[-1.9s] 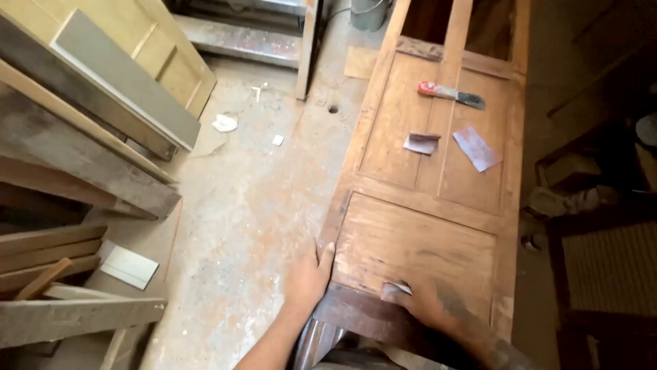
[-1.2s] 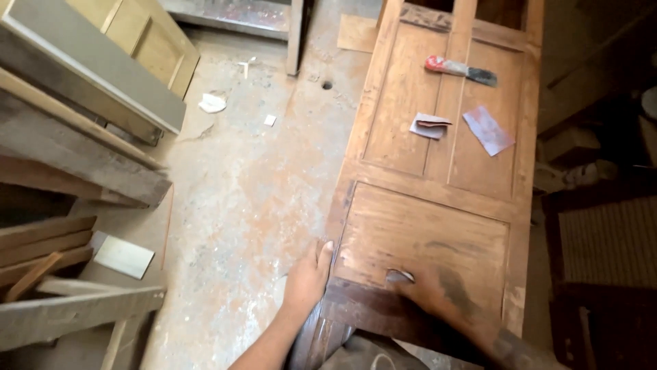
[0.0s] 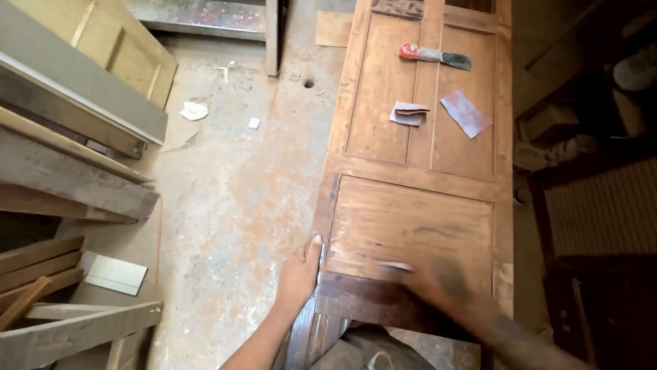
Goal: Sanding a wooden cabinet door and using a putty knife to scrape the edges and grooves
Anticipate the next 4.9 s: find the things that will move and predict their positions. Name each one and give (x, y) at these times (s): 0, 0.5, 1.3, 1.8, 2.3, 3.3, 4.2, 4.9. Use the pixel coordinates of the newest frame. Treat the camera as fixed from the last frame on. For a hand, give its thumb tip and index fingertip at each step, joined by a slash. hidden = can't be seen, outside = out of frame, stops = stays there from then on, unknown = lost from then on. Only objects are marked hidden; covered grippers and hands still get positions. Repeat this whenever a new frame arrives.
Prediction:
small pale sandpaper piece: (395, 268) (413, 273) (335, 263) (340, 263) (416, 284) (343, 291) (468, 311) (383, 295)
left hand: (317, 237)/(318, 256) (315, 237)/(316, 243) (312, 237)/(318, 269) (309, 236)/(316, 264) (311, 237)/(316, 268) (311, 235)/(320, 261) (308, 238)/(297, 264) (307, 235)/(309, 265)
right hand: (389, 271)/(402, 269) (402, 276)/(403, 267) (348, 268)/(356, 265) (343, 265)/(357, 266) (433, 286)/(409, 270) (365, 300)/(351, 281) (494, 338)/(481, 306) (412, 312)/(397, 291)

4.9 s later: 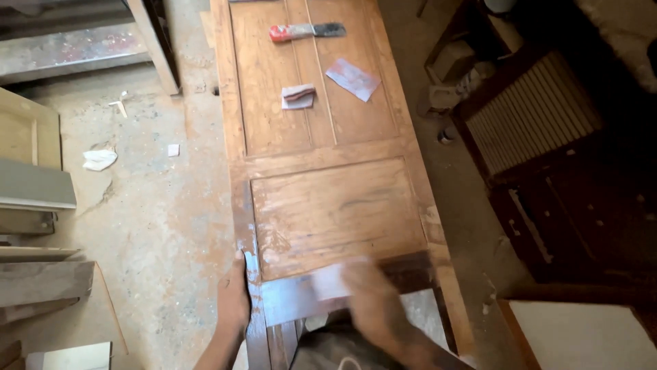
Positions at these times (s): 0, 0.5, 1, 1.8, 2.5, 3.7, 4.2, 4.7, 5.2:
small pale sandpaper piece: (332, 282) (309, 287) (336, 270) (383, 264) (234, 316) (356, 280) (478, 279) (388, 300) (283, 263)
left hand: (238, 254)/(252, 282) (238, 256)/(250, 285) (236, 253)/(247, 287) (238, 254)/(255, 273) (244, 264)/(246, 281) (237, 263)/(256, 270) (281, 314)/(283, 287) (268, 253)/(235, 229) (247, 279)/(252, 282)
right hand: (363, 286)/(343, 272) (342, 295)/(324, 282) (363, 284)/(341, 271) (405, 282)/(394, 258) (264, 314)/(247, 303) (374, 282)/(356, 270) (470, 284)/(471, 283) (389, 293)/(391, 283) (275, 278)/(272, 272)

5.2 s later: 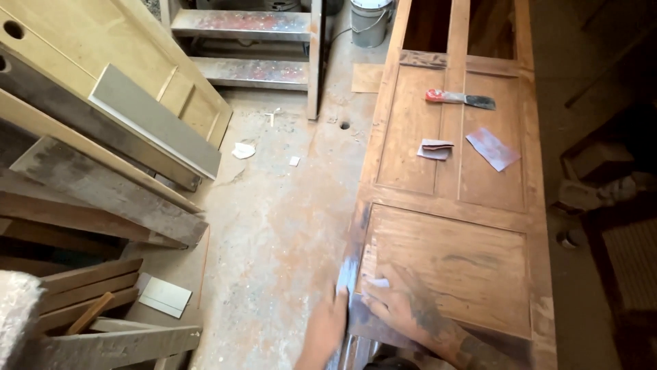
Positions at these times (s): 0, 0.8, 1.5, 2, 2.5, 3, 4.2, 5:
small pale sandpaper piece: (379, 283) (382, 208) (383, 229) (381, 217) (376, 256) (381, 262) (381, 206) (404, 212)
left hand: (342, 282)/(343, 289) (346, 298)/(337, 288) (348, 297)/(333, 285) (347, 295)/(332, 285) (346, 296)/(331, 284) (345, 295)/(329, 281) (345, 295)/(331, 284) (347, 296)/(334, 293)
right hand: (367, 292)/(366, 286) (373, 219)/(384, 223) (374, 241)/(384, 247) (372, 231)/(373, 231) (368, 254)/(376, 259) (370, 266)/(376, 261) (375, 209)/(386, 218) (388, 214)/(394, 217)

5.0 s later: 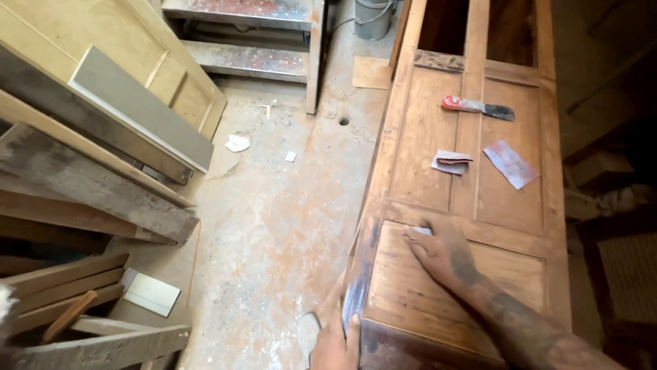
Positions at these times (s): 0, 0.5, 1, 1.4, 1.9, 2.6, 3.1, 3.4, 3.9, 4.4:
small pale sandpaper piece: (421, 231) (398, 226) (397, 259) (396, 258) (391, 277) (386, 292) (388, 232) (385, 269) (391, 229) (377, 284)
right hand: (403, 232)/(409, 235) (393, 236)/(390, 229) (400, 271)/(395, 264) (399, 265)/(394, 261) (398, 282)/(391, 279) (398, 299)/(393, 297) (393, 250)/(397, 251) (389, 274)/(400, 283) (393, 244)/(391, 237) (392, 290)/(390, 286)

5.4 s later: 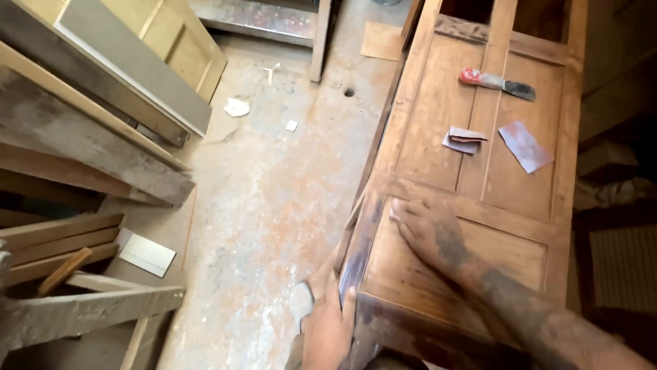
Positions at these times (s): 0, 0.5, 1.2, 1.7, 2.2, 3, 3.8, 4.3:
small pale sandpaper piece: (396, 210) (392, 275) (412, 240) (403, 291) (397, 246) (390, 206) (389, 225) (387, 253)
left hand: (350, 295)/(333, 279) (350, 296)/(336, 288) (350, 296)/(339, 291) (350, 296)/(337, 289) (350, 295)/(337, 286) (349, 294)/(337, 290) (350, 293)/(338, 285) (351, 297)/(343, 291)
right hand: (403, 224)/(401, 221) (405, 277)/(399, 272) (410, 252)/(406, 240) (410, 297)/(402, 286) (402, 255)/(399, 258) (388, 225)/(393, 225) (440, 239)/(417, 233) (383, 254)/(389, 258)

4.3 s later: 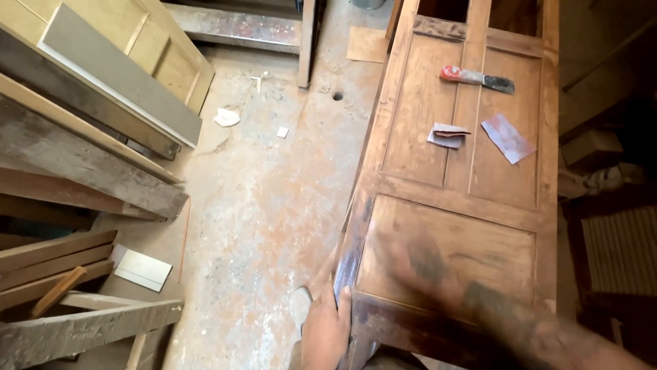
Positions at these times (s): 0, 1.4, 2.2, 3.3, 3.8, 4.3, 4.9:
small pale sandpaper piece: (377, 245) (406, 278) (386, 273) (370, 280) (374, 250) (392, 284) (365, 272)
right hand: (372, 245)/(380, 249) (396, 287)/(395, 286) (378, 288)/(383, 286) (368, 282)/(367, 273) (376, 265)/(376, 271) (384, 286)/(386, 284) (358, 286)/(361, 277)

